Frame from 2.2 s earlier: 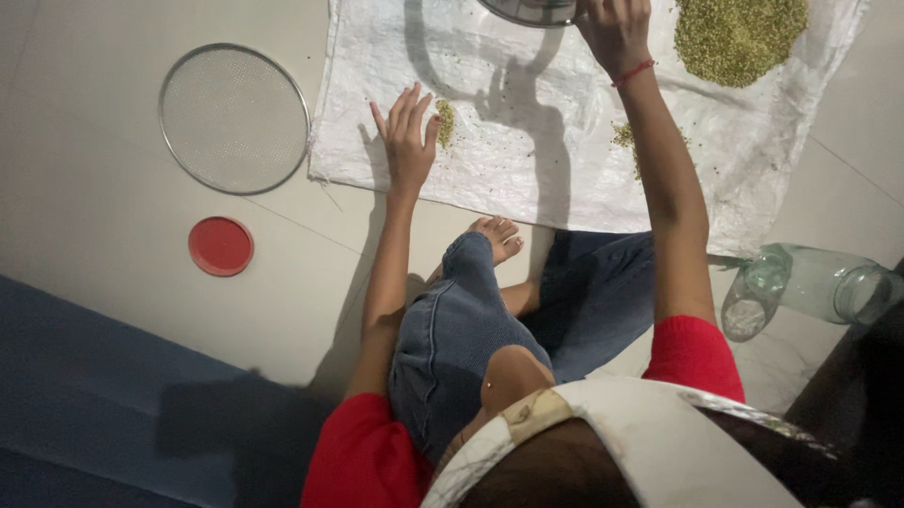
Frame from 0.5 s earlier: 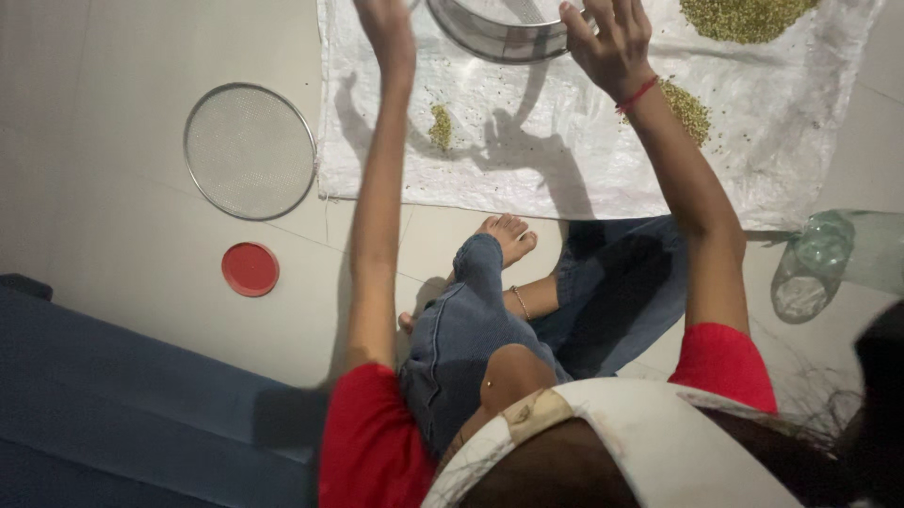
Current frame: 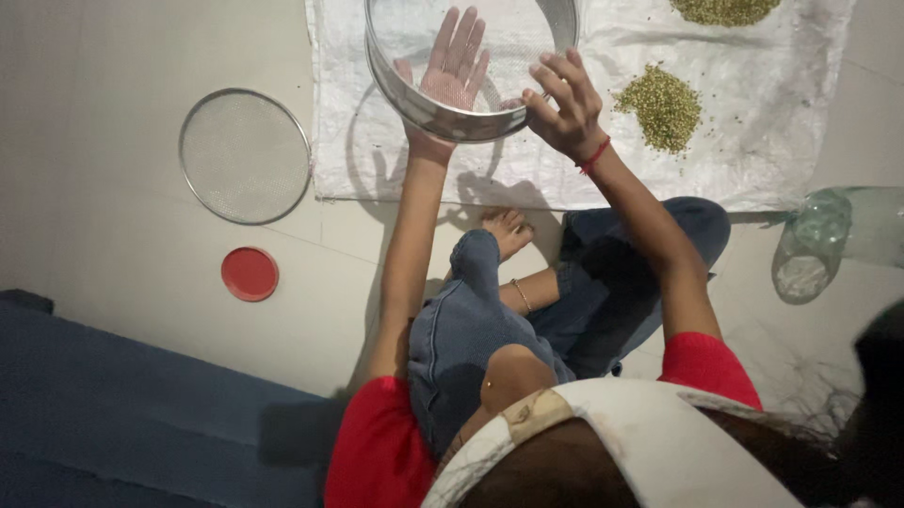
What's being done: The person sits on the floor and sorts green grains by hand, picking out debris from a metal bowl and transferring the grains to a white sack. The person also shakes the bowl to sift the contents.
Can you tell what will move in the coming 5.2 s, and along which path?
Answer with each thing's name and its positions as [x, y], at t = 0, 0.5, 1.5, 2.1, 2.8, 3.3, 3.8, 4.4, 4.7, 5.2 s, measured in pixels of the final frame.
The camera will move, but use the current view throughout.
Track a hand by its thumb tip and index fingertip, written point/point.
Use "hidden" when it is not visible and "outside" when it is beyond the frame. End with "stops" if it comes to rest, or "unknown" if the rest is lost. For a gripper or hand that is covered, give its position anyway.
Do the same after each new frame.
round metal sieve bowl: [473, 56] [481, 63] [501, 48] [455, 108] [432, 81] stops
left hand: [394, 53]/[454, 14] [404, 83]/[437, 51] [375, 93]/[369, 71] [384, 109]/[376, 95] [414, 101]/[418, 91] [525, 57]/[527, 23] [578, 14]/outside [574, 2]/outside outside outside
right hand: [521, 97]/[530, 92] [528, 108]/[531, 105] [531, 91]/[576, 49] [528, 113]/[516, 120] [541, 98]/[541, 114] outside outside outside outside outside

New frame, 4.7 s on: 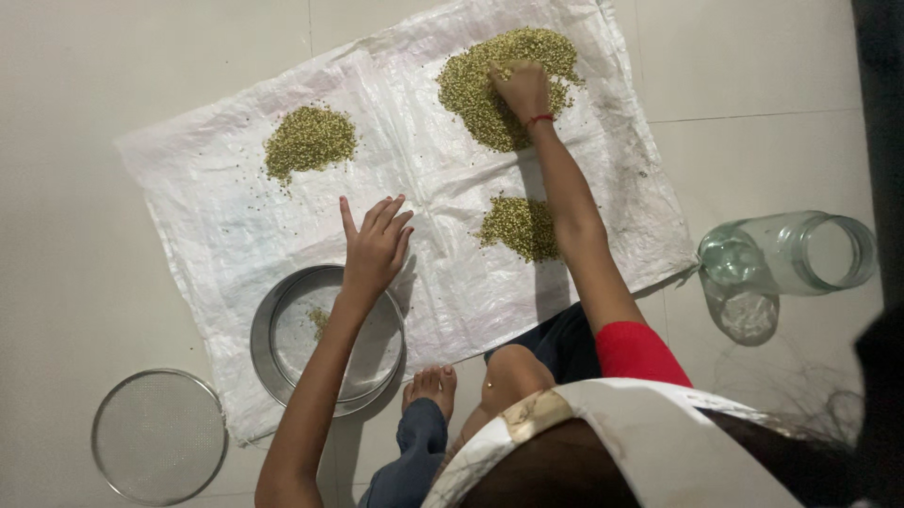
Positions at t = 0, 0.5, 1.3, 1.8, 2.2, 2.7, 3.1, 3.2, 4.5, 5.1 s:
handful of green grains: [516, 80] [505, 96] [508, 76] [376, 199] [347, 287] [358, 299] [375, 278] [377, 282] [391, 304] [391, 304]
left hand: [410, 230]/[411, 215] [405, 235]/[405, 221] [394, 238]/[399, 229] [340, 267]/[354, 238] [335, 300]/[342, 292] [357, 304]/[363, 279] [318, 315]/[342, 299] [318, 307]/[337, 293] [338, 321]/[329, 313] [335, 328]/[331, 317]
right hand: [488, 67]/[505, 77] [511, 46]/[511, 81] [496, 20]/[510, 58] [333, 167]/[374, 200] [297, 277]/[339, 299] [310, 296]/[348, 309] [333, 266]/[362, 287] [333, 273]/[357, 294] [346, 318]/[338, 298] [332, 335]/[326, 317]

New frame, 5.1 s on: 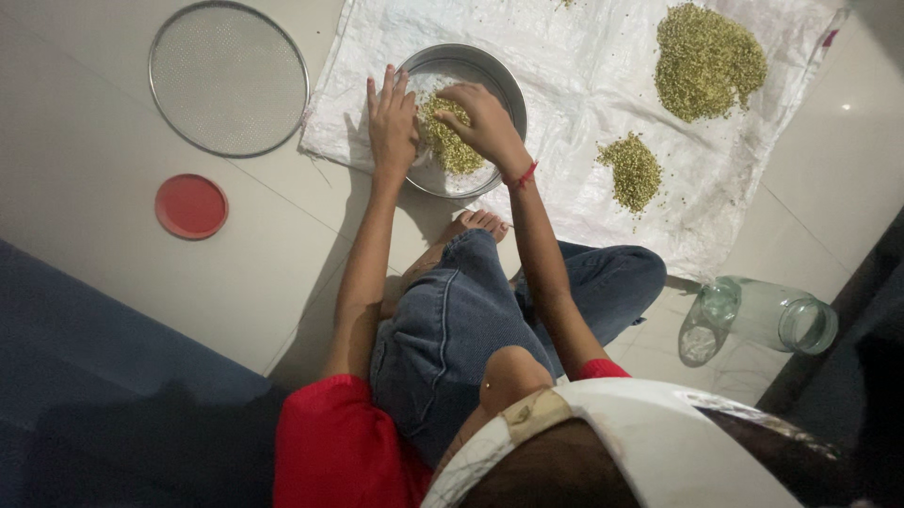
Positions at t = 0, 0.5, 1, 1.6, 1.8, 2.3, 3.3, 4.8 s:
left hand: [409, 110]/[413, 98] [411, 106]/[410, 100] [412, 109]/[413, 103] [412, 108]/[415, 100] [405, 119]/[411, 109] [478, 122]/[479, 97] [490, 98]/[499, 83] [428, 122]/[436, 101]
right hand: [437, 114]/[440, 94] [472, 73]/[464, 98] [460, 96]/[457, 114] [457, 114]/[464, 96] [466, 140]/[455, 92] [684, 116]/[698, 113] [743, 62]/[741, 50] [541, 70]/[528, 74]

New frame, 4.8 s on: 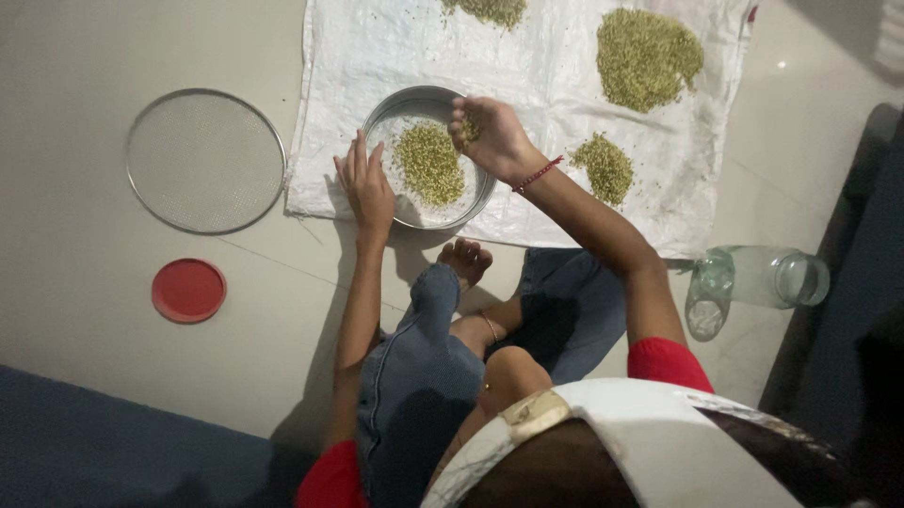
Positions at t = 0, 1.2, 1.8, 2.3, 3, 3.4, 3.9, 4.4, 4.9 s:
left hand: [377, 166]/[380, 145] [369, 165]/[376, 150] [371, 167]/[376, 149] [372, 167]/[378, 148] [367, 166]/[371, 147] [365, 163]/[372, 146] [364, 162]/[370, 145] [358, 157]/[346, 133] [363, 143]/[356, 122]
right hand: [466, 100]/[455, 106] [457, 95]/[454, 89] [476, 72]/[475, 70] [447, 127]/[443, 123] [454, 178]/[412, 120] [465, 127]/[477, 128] [491, 192]/[491, 130] [485, 161]/[491, 147] [494, 147]/[494, 132]

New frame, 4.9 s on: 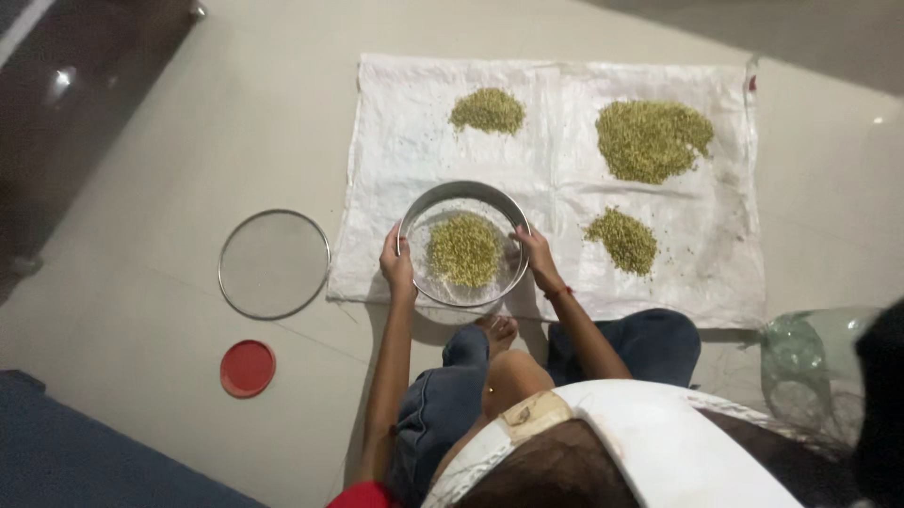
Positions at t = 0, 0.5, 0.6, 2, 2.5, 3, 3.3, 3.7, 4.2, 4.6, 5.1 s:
round metal sieve bowl: [463, 243] [478, 241] [487, 236] [480, 241] [474, 233] [464, 227] [463, 234] [478, 230] [481, 235] stops
handful of green grains: [463, 250] [472, 252] [476, 251] [477, 241] [472, 231] [462, 228] [457, 230] [465, 234] [477, 232] stops
left hand: [404, 239]/[398, 223] [363, 239]/[380, 212] [355, 240]/[370, 214] [367, 238]/[364, 222] [370, 237]/[368, 217] [361, 238]/[370, 206] [368, 247]/[374, 217] [362, 249]/[367, 219] [370, 245]/[383, 217] [379, 242]/[401, 218] [367, 247]/[393, 221]
right hand: [517, 227]/[518, 214] [536, 242]/[533, 233] [541, 239]/[537, 233] [537, 243]/[532, 239] [536, 241]/[529, 237] [535, 233]/[526, 230] [535, 239]/[530, 236] [535, 244]/[529, 245] [538, 244]/[531, 244] [530, 249]/[526, 245] [532, 251]/[526, 248]

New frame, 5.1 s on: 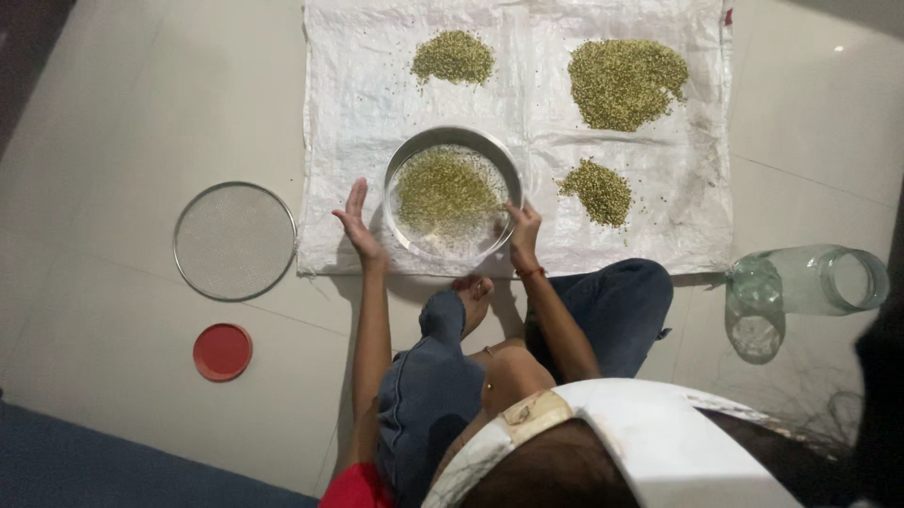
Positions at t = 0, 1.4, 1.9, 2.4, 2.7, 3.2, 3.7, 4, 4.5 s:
round metal sieve bowl: [453, 195] [441, 203] [435, 211] [435, 207] [428, 213] [438, 203] [452, 195] [453, 195] [442, 209]
handful of green grains: [445, 193] [424, 202] [423, 206] [420, 210] [409, 215] [413, 212] [430, 206] [437, 206] [429, 216]
right hand: [509, 201]/[504, 198] [506, 202]/[496, 200] [499, 205]/[492, 208] [495, 207]/[488, 206] [491, 213]/[487, 207] [494, 211]/[488, 207] [504, 210]/[499, 206] [509, 211]/[503, 205] [498, 212]/[496, 206]

